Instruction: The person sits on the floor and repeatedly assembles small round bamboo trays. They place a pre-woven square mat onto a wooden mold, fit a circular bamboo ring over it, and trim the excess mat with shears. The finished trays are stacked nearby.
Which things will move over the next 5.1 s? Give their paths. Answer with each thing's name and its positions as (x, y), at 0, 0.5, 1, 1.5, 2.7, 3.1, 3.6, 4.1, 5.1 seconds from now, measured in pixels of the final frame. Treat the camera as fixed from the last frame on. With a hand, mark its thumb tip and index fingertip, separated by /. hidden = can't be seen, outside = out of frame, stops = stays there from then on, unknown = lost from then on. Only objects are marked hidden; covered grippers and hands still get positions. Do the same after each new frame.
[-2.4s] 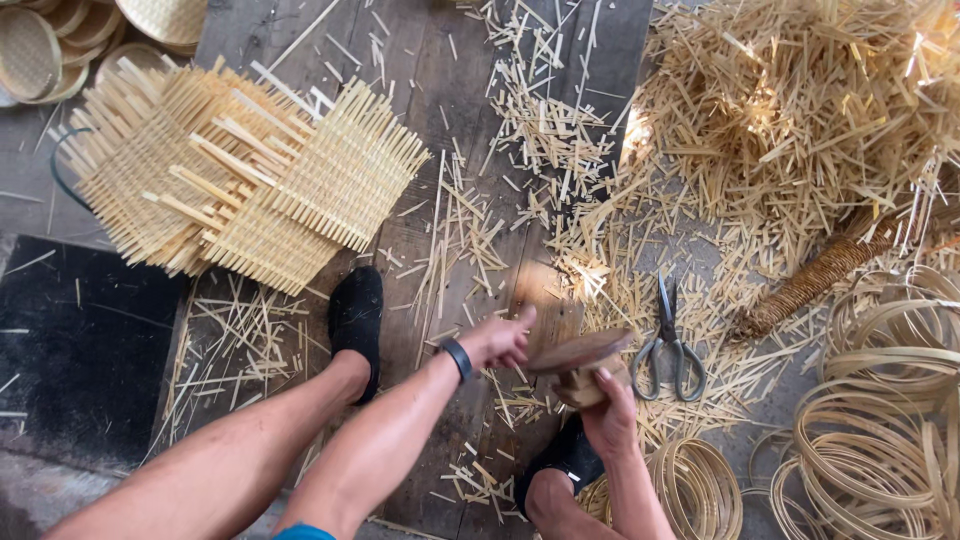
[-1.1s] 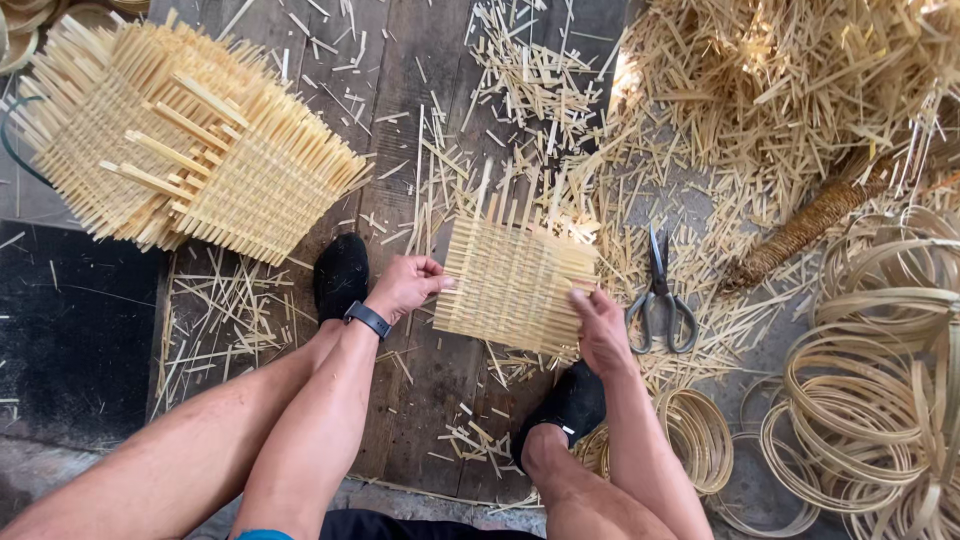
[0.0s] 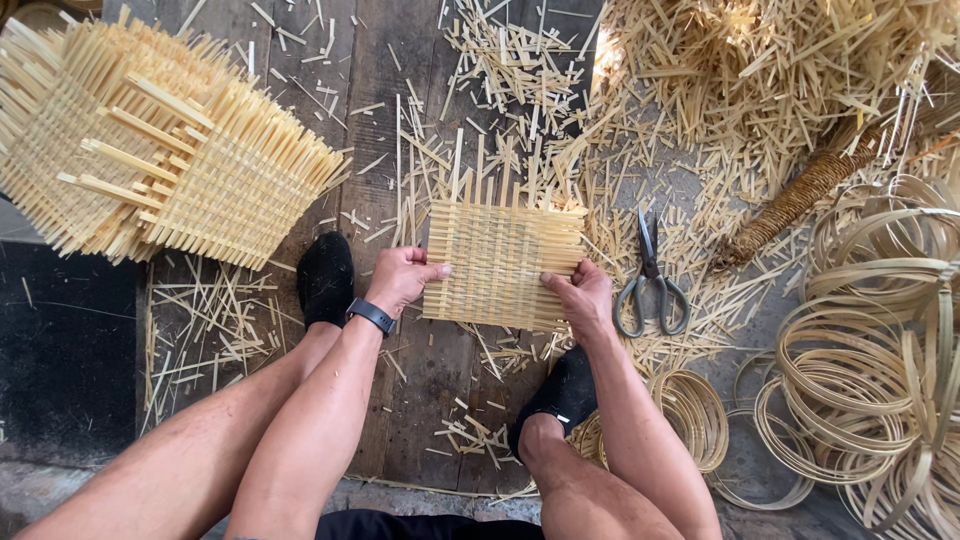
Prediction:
thin bamboo ring: hidden hidden hidden hidden (663, 433) (726, 412) (596, 473) (533, 329) (510, 264)
small bundle of bamboo rings: (675, 424) (675, 424) (675, 424) (666, 422) (803, 282) stops
left hand: (446, 270)/(439, 265) (453, 264)/(449, 252) (439, 240)/(405, 209) (419, 244)/(392, 221) (393, 249)/(378, 236) (461, 226)/(451, 207) (545, 252)/(607, 338) (457, 238)/(469, 269) (439, 212)/(445, 246)
right hand: (543, 276)/(555, 259) (563, 271)/(579, 254) (694, 460)/(696, 449) (622, 458)/(647, 433) (698, 436)/(713, 420) (784, 376)/(788, 374) (559, 391)/(567, 370) (661, 287)/(617, 292) (583, 268)/(587, 258)

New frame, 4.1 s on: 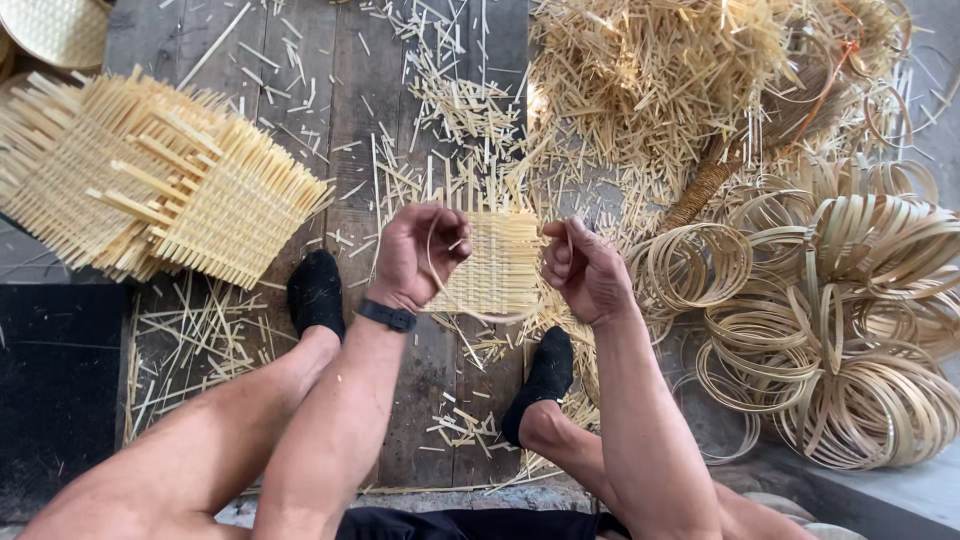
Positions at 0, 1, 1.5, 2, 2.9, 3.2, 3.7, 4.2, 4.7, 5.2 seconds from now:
woven bamboo mat: (483, 262) (483, 262) (483, 262) (483, 262) (483, 262) (483, 262) (483, 262) (483, 262) (461, 248) (461, 248)
thin bamboo ring: (495, 262) (467, 239) (456, 260) (456, 259) (452, 261) (455, 262) (460, 255) stops
left hand: (432, 195)/(443, 218) (405, 204)/(412, 231) (413, 255)/(408, 245) (415, 258)/(407, 254) (409, 261)/(400, 259) (420, 232)/(411, 220) (460, 209)/(454, 208) (458, 212)/(449, 211) (459, 212)/(455, 212) (447, 207)/(442, 201)
right hand: (579, 216)/(550, 229) (523, 233)/(525, 229) (499, 253)/(504, 248) (502, 254)/(506, 249) (497, 259)/(503, 254) (482, 265)/(487, 288) (458, 296)/(453, 313) (454, 296)/(455, 310) (466, 212)/(466, 201) (465, 190)/(462, 190)

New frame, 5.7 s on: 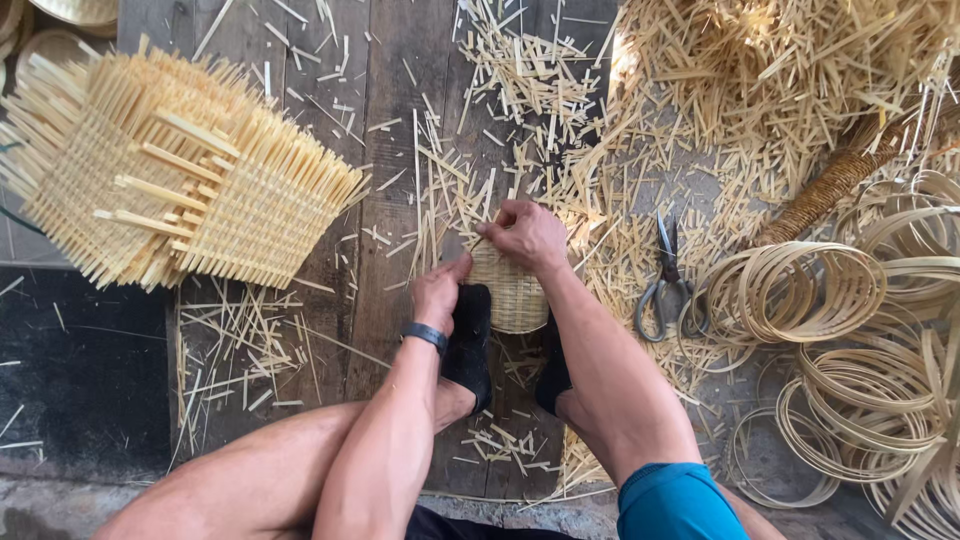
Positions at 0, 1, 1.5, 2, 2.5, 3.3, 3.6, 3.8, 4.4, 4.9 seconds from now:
round wooden mold with block handle: hidden (529, 312) (556, 328) (566, 316) (568, 311) (552, 273) (553, 277) (553, 281) (558, 289) (545, 285)
woven bamboo mat: (507, 279) (529, 285) (555, 293) (563, 284) (559, 280) (549, 257) (550, 261) (549, 265) (553, 276) (544, 271)
thin bamboo ring: (507, 283) (529, 314) hidden hidden hidden hidden hidden hidden hidden hidden
metal shears: (669, 283) (669, 283) (669, 283) (669, 283) (677, 281) (648, 350) (611, 306) (633, 309) (624, 292) (617, 294)
left hand: (468, 260)/(468, 261) (527, 366)/(532, 360) (480, 314)/(478, 304) (517, 309)/(509, 284) (538, 344)/(587, 283) (576, 303)/(531, 248) (578, 305)/(531, 251) (572, 312)/(537, 249) (554, 327)/(562, 253) (560, 315)/(545, 257)
right hand: (476, 230)/(504, 238) (645, 349)/(648, 330) (538, 365)/(539, 318) (539, 342)/(554, 308) (648, 314)/(679, 297) (639, 361)/(661, 362) (611, 322)/(643, 325) (639, 317)/(664, 316) (636, 298)/(660, 297) (630, 301)/(651, 303)

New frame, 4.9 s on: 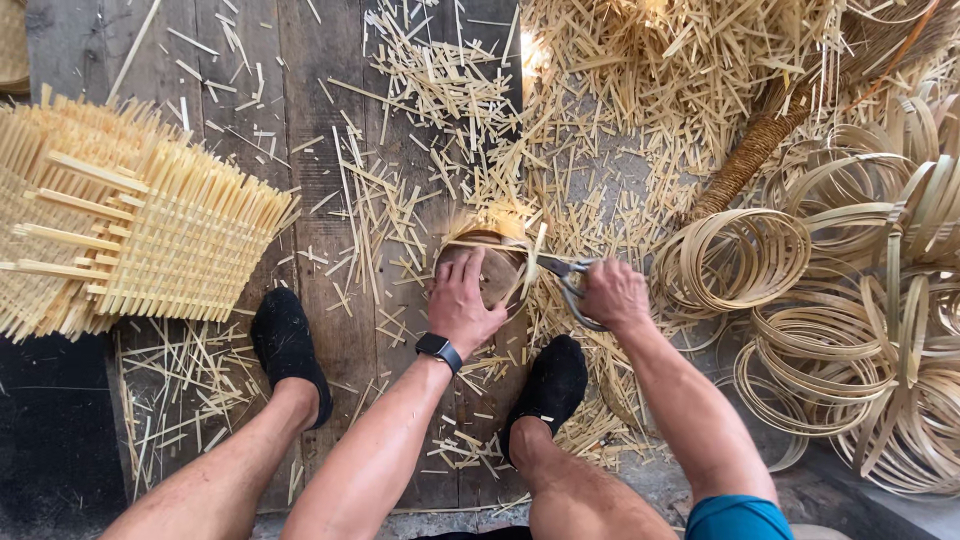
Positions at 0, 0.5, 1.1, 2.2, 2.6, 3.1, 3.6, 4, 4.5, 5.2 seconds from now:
round wooden mold with block handle: (483, 273) (469, 274) (470, 278) (469, 282) (473, 287) (467, 284) (476, 289) (483, 298) stops
metal shears: (567, 274) (569, 274) (569, 278) (551, 277) (547, 277) (549, 274) (599, 251) (591, 255) stops
left hand: (502, 301)/(478, 245) (481, 315)/(487, 252) (498, 320)/(496, 262) (484, 310)/(461, 250) (477, 320)/(479, 257) (499, 321)/(485, 262) (486, 299)/(468, 248) (480, 250)/(475, 250) (474, 247)/(479, 248) (439, 299)/(429, 301)
right hand: (579, 280)/(601, 279) (584, 275)/(602, 277) (576, 288)/(605, 280) (568, 285)/(585, 285) (570, 286)/(585, 274) (569, 281)/(588, 277) (595, 270)/(628, 267) (525, 279)/(526, 277) (527, 281)/(533, 283) (517, 313)/(522, 315)

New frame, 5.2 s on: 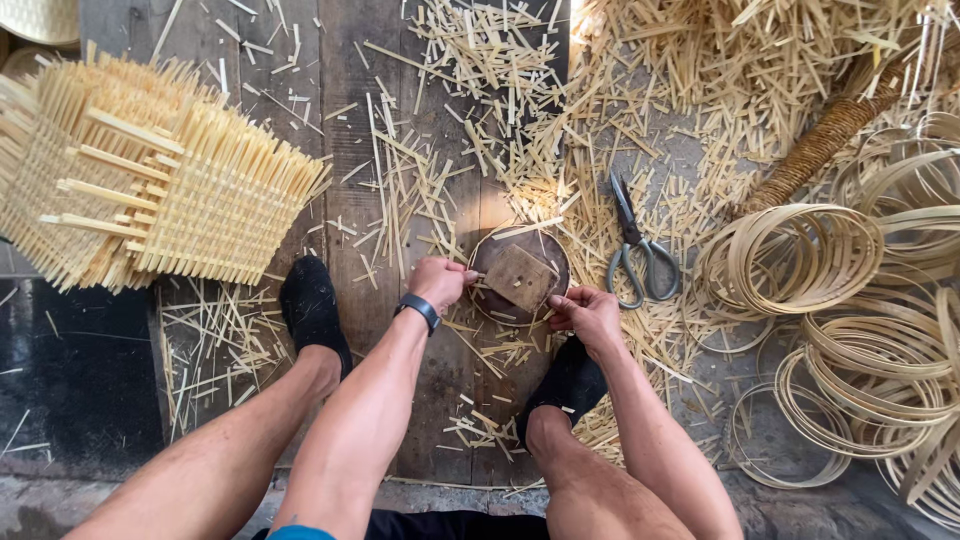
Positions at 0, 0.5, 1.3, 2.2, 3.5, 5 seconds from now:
round wooden mold with block handle: (518, 274) (519, 264) (538, 281) (580, 316) (489, 252) hidden
woven bamboo mat: hidden hidden (531, 254) (483, 300) hidden hidden
thin bamboo ring: hidden hidden (530, 258) (483, 300) hidden hidden
woven bamboo mat: (230, 199) (230, 199) (230, 199) (230, 199) (199, 204) (489, 259)
left hand: (473, 275)/(463, 277) (496, 302)/(494, 314) (522, 261)/(518, 249) (443, 285)/(433, 294) (208, 256)/(210, 267) (417, 230)/(414, 234)
right hand: (552, 296)/(556, 299) (548, 297)/(546, 305) (530, 282)/(550, 275) (609, 319)/(583, 318) (535, 282)/(530, 286) (578, 243)/(556, 241)

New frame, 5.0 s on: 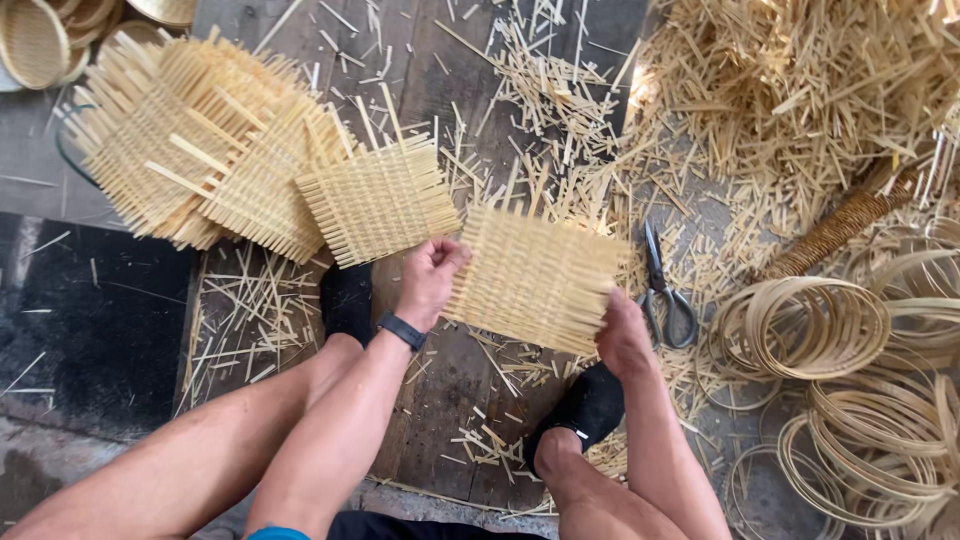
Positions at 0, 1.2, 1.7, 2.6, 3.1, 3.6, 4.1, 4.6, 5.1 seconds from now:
thin bamboo ring: hidden hidden hidden hidden outside outside (599, 484) (556, 341) (559, 374)
left hand: (467, 247)/(462, 250) (512, 327)/(507, 328) (514, 329)/(507, 331) (531, 349)/(527, 347) (569, 384)/(564, 382) (711, 311)/(709, 415) (611, 312)/(599, 365) (499, 262)/(496, 291) (544, 286)/(513, 304)
right hand: (610, 284)/(587, 280) (563, 285)/(580, 274) (565, 289)/(583, 274) (873, 371)/(906, 382) outside (685, 459)/(694, 449) (590, 386)/(620, 358) (683, 318)/(646, 331) (626, 315)/(653, 360)

